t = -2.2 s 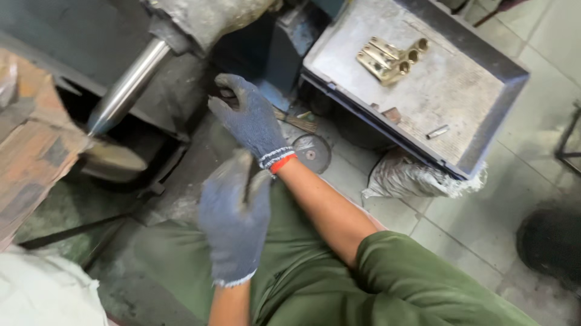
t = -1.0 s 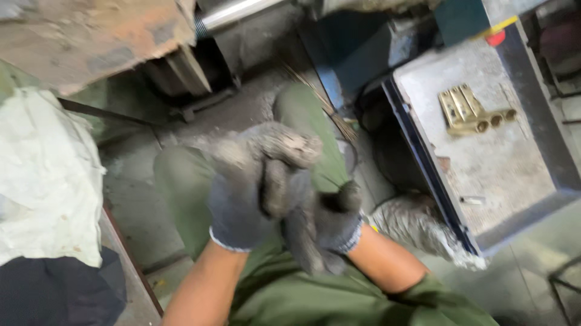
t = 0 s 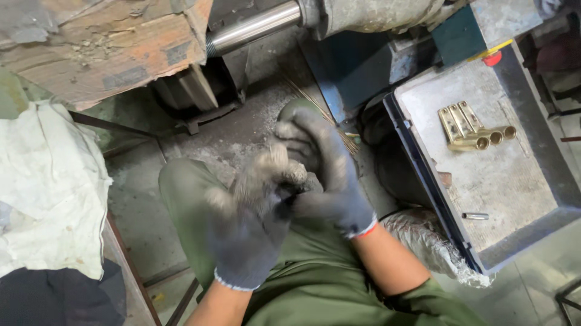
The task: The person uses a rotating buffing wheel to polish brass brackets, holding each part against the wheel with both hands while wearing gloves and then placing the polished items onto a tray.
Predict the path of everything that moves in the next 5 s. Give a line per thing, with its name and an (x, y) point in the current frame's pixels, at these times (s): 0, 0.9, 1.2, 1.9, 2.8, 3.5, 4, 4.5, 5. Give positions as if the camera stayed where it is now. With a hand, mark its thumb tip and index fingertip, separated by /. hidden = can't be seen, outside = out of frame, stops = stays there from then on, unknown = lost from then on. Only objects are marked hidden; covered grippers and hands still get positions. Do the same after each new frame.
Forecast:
left hand: (284, 200)/(267, 163) (287, 210)/(335, 209) (291, 195)/(335, 193) (307, 164)/(292, 140) (237, 191)/(231, 184) (244, 180)/(243, 171) (233, 178)/(235, 175) (229, 199)/(231, 190) (231, 187)/(230, 184)
right hand: (274, 181)/(292, 113) (381, 111)/(326, 89) (348, 123)/(295, 114) (312, 121)/(272, 115) (245, 134)/(248, 139) (244, 143)/(241, 145) (244, 146)/(244, 146) (245, 171)/(225, 163) (228, 161)/(226, 150)

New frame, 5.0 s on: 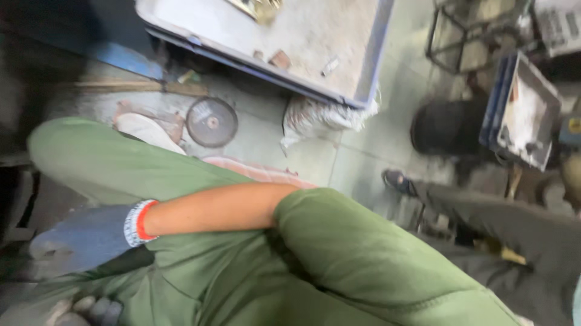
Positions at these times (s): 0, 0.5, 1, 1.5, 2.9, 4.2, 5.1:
brass bracket with threaded end: outside outside outside (145, 276) (193, 196) (133, 265) (127, 226)
small brown polishing compound block: (280, 60) (280, 60) (280, 60) (280, 60) (280, 60) (280, 60) (171, 119)
left hand: (70, 286)/(74, 278) outside outside outside outside/(54, 302) outside/(67, 323) (92, 253)/(88, 257)
right hand: (15, 284)/(8, 266) (73, 238)/(76, 227) (83, 315)/outside (101, 301)/(57, 322) (204, 214)/(183, 183) (165, 208)/(132, 172) (267, 50)/(273, 52)

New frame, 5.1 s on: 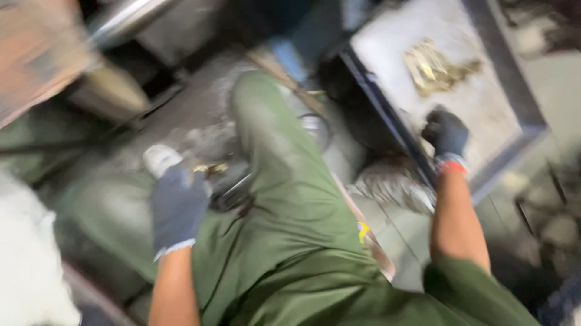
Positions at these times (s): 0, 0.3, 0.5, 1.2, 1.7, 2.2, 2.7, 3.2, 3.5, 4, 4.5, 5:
brass bracket with threaded end: (209, 169) (212, 163) (217, 164) (204, 161) (220, 176) (225, 159) (182, 107) (179, 110) (177, 111) (167, 115) (219, 200) (193, 157)
small brown polishing compound block: (327, 119) (289, 115) (153, 137) hidden hidden (423, 129) stops
left hand: (199, 174)/(190, 173) (208, 164)/(202, 167) (206, 163)/(201, 166) (197, 158)/(190, 158) (157, 193)/(168, 176) (154, 165)/(178, 156) (148, 113)/(164, 122) (149, 108)/(167, 120) (140, 103)/(161, 116) (137, 110)/(156, 113) (145, 189)/(164, 171) (132, 135)/(164, 129)
right hand: (416, 116)/(418, 119) (286, 133)/(282, 115) (156, 151)/(159, 133) (383, 81)/(391, 73) (420, 116)/(437, 120) (268, 160)/(261, 129) (196, 115)/(199, 94) (188, 120)/(191, 99) (185, 120)/(188, 103) (182, 117)/(197, 118) (265, 227)/(262, 194) (211, 190)/(213, 157)

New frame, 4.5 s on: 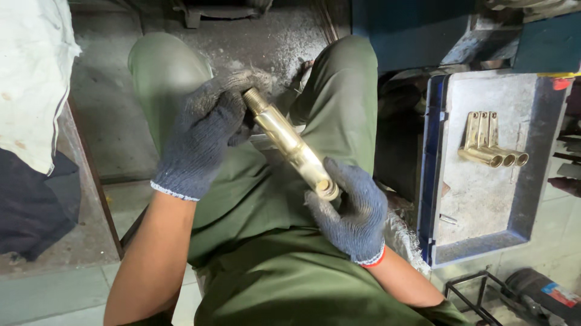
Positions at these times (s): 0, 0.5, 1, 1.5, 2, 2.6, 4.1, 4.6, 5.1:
brass bracket with threaded end: (290, 143) (285, 89) (270, 38) (269, 43) (266, 37) (292, 145) (302, 149) (302, 146) (287, 87)
left hand: (237, 90)/(256, 84) (246, 29)/(270, 45) (255, 16)/(271, 25) (250, 4)/(267, 13) (253, 6)/(268, 17) (248, 86)/(274, 82) (260, 98)/(276, 93) (261, 93)/(271, 103) (253, 32)/(274, 50)
right hand: (309, 193)/(330, 162) (284, 130)/(305, 101) (261, 45)/(279, 45) (257, 48)/(277, 51) (257, 45)/(275, 53) (298, 196)/(325, 161) (322, 200)/(323, 167) (312, 201)/(322, 165) (287, 128)/(299, 114)

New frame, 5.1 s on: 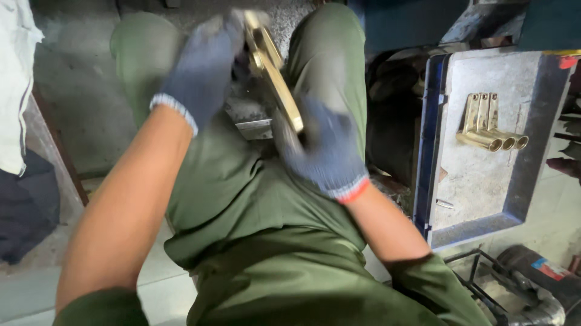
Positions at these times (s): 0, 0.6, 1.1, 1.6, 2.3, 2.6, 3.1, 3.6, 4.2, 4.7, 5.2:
brass bracket with threaded end: (273, 72) (252, 13) (249, 3) (271, 142) (251, 13) (253, 14) (273, 115) (307, 147) (355, 146) (373, 148) (372, 146)
left hand: (231, 10)/(257, 31) outside outside (220, 96)/(247, 78) (241, 3)/(250, 13) outside (200, 71)/(225, 64) (276, 104)/(282, 92) (372, 95)/(369, 82) (398, 86)/(394, 76) (394, 86)/(394, 77)
right hand: (275, 120)/(287, 103) (241, 22)/(262, 33) (240, 7)/(260, 21) (288, 194)/(295, 158) (241, 29)/(260, 34) (243, 22)/(260, 29) (309, 151)/(308, 117) (320, 193)/(326, 158) (325, 202)/(349, 167) (335, 204)/(365, 168) (334, 205)/(364, 168)

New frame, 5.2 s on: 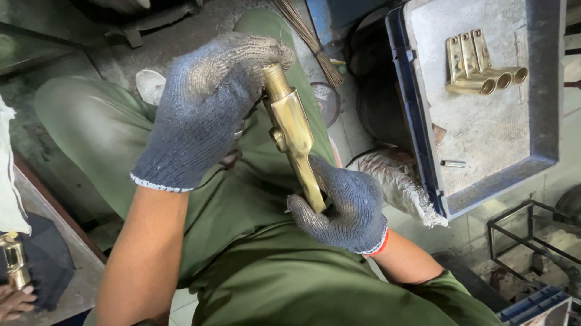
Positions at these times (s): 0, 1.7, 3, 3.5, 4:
brass bracket with threaded end: (294, 135) hidden hidden (283, 114) (208, 116)
left hand: (261, 73)/(278, 59) (258, 163)/(259, 144) (219, 179)/(200, 131) (146, 174)/(150, 159) outside

